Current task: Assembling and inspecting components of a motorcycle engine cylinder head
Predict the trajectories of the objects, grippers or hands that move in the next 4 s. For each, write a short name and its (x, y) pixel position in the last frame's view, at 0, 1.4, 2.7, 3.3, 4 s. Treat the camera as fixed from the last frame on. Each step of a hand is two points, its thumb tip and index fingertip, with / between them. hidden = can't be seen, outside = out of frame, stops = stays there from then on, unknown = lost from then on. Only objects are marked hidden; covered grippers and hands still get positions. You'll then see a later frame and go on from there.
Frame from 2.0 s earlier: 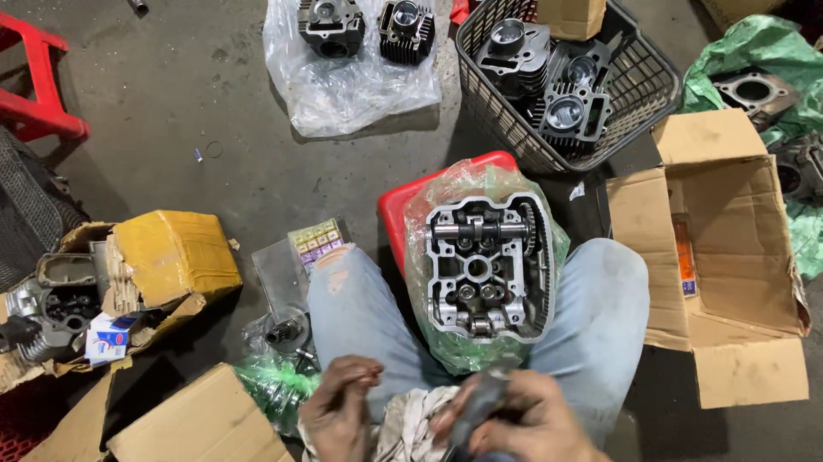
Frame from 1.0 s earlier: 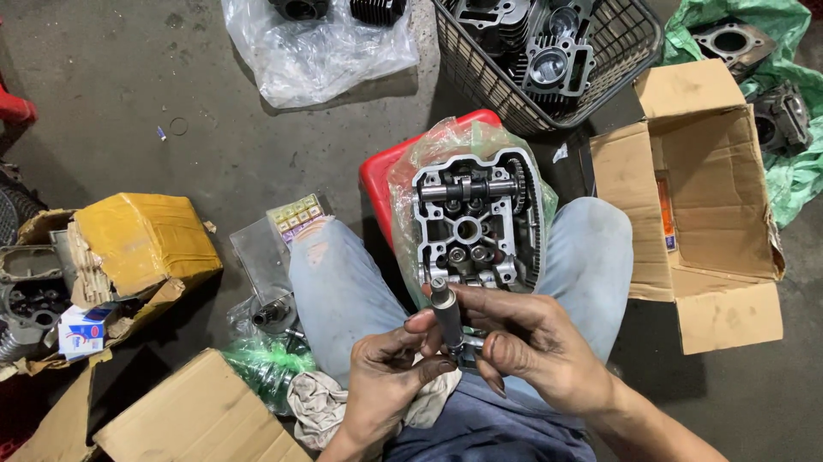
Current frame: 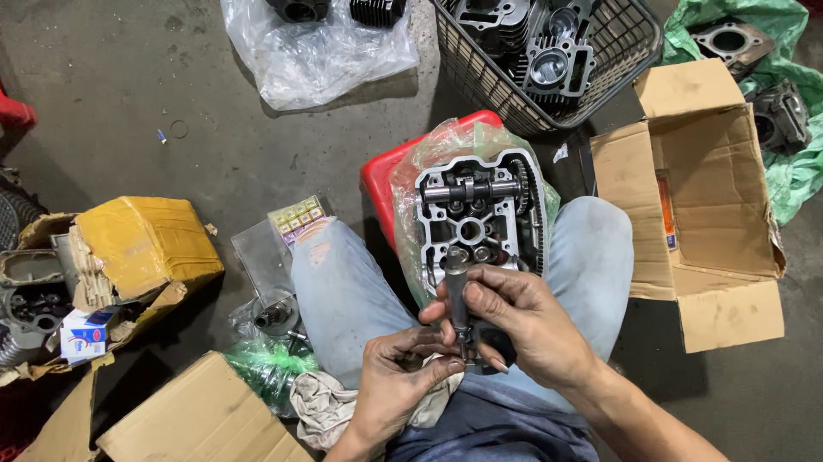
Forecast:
left hand: (461, 370)/(456, 347) (319, 349)/(351, 318) (405, 372)/(415, 348) (400, 365)/(410, 343) (402, 359)/(412, 341)
right hand: (470, 289)/(440, 293) (378, 393)/(375, 387) (483, 246)/(480, 243) stops

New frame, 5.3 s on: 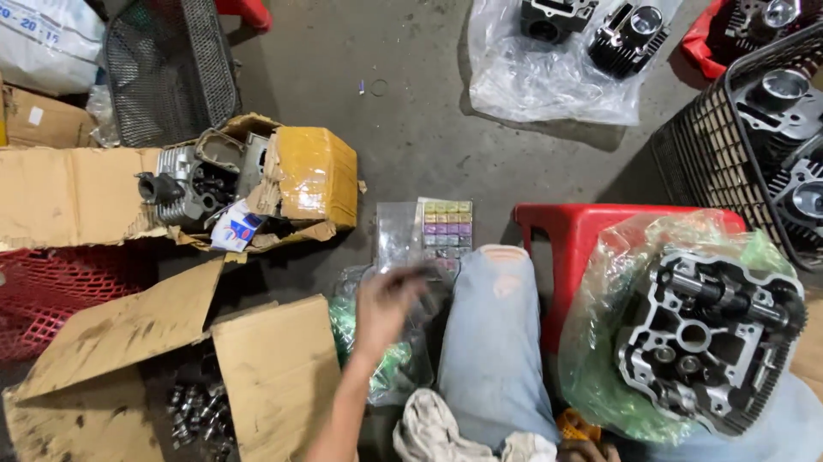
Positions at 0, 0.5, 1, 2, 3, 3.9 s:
micrometer: (411, 275) (437, 204) (461, 219) stops
stained white rag: (450, 436) (450, 436) outside (481, 420) (491, 461) (494, 461)
left hand: (429, 291)/(427, 275) (441, 205)/(439, 201) (587, 424)/(574, 407) (638, 443)/(644, 424) outside outside

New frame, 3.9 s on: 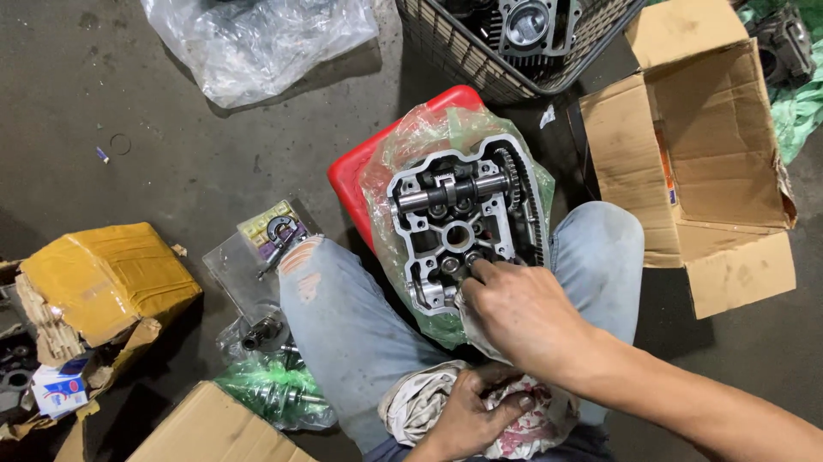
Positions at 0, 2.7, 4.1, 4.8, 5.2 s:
stained white rag: (463, 398) (358, 424) (374, 401) (378, 404) (371, 408)
steel camshaft with gear: hidden (442, 414) (376, 432) (429, 443) (466, 310)
left hand: (524, 404)/(527, 383) (375, 449)/(338, 411) (392, 451)/(369, 416) (447, 420)/(440, 396) (376, 441)/(372, 436)
right hand: (478, 306)/(487, 301) (500, 388)/(494, 393) outside/(405, 421) outside/(455, 403) (526, 353)/(518, 274)

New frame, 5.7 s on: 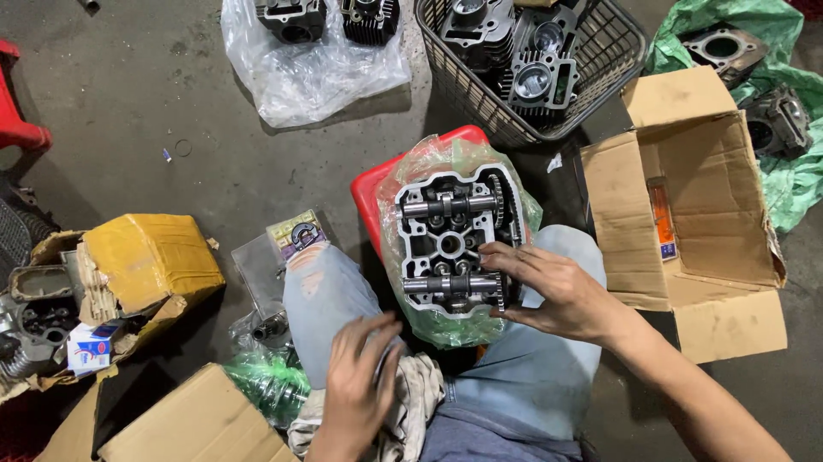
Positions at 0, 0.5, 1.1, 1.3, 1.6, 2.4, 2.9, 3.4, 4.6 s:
steel camshaft with gear: (455, 285) (467, 280) (465, 280) (467, 279) (467, 277) (470, 275) (474, 276) (457, 277) (460, 277)
left hand: (403, 348)/(398, 327) (432, 297)/(434, 275) (428, 296)/(432, 276) (429, 294)/(428, 274) (425, 293)/(424, 276) (427, 293)/(426, 274) (447, 298)/(439, 272) (454, 298)/(455, 270) (452, 299)/(459, 269)
right hand: (502, 316)/(487, 260) (504, 308)/(488, 254) (511, 312)/(493, 254) (504, 306)/(500, 259) (507, 310)/(507, 266) (511, 309)/(514, 264) (501, 304)/(502, 250) (467, 290)/(480, 267) (467, 289)/(482, 268)

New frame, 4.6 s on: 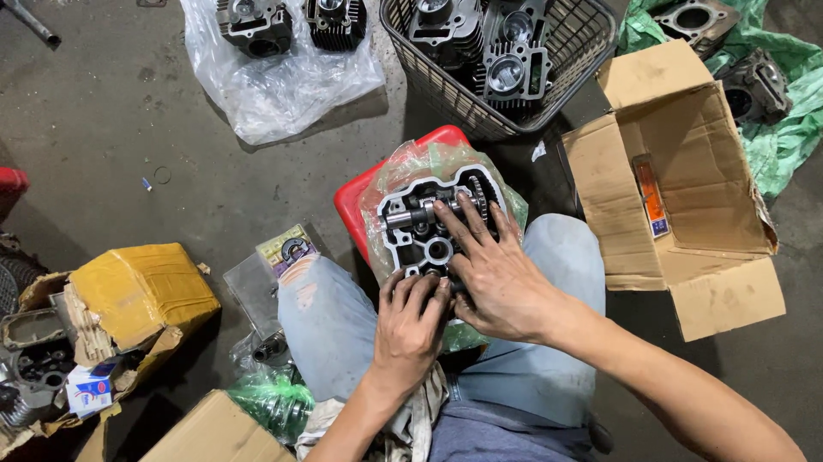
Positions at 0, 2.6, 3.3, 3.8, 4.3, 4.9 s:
feeler gauge: hidden hidden hidden (626, 315) (669, 325) (489, 233)
right hand: (457, 298)/(470, 276) (596, 238)/(604, 241) (640, 376)/(621, 365) (668, 346)/(642, 323) (656, 344)/(636, 321) (489, 250)/(472, 225)

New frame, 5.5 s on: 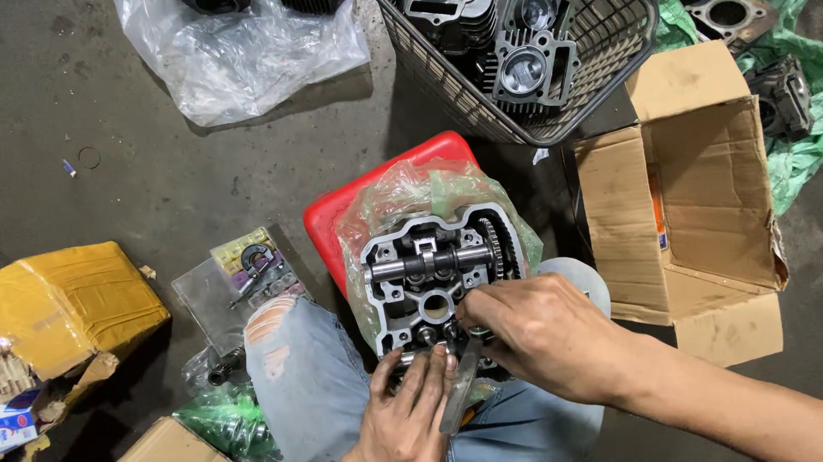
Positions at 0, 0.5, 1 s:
feeler gauge: (467, 366) (430, 307) (421, 288)
left hand: (453, 389)/(455, 361) (450, 372)/(454, 351) (453, 364)/(453, 347)
right hand: (489, 348)/(476, 322) (470, 326)/(464, 313) (463, 323)/(457, 310)

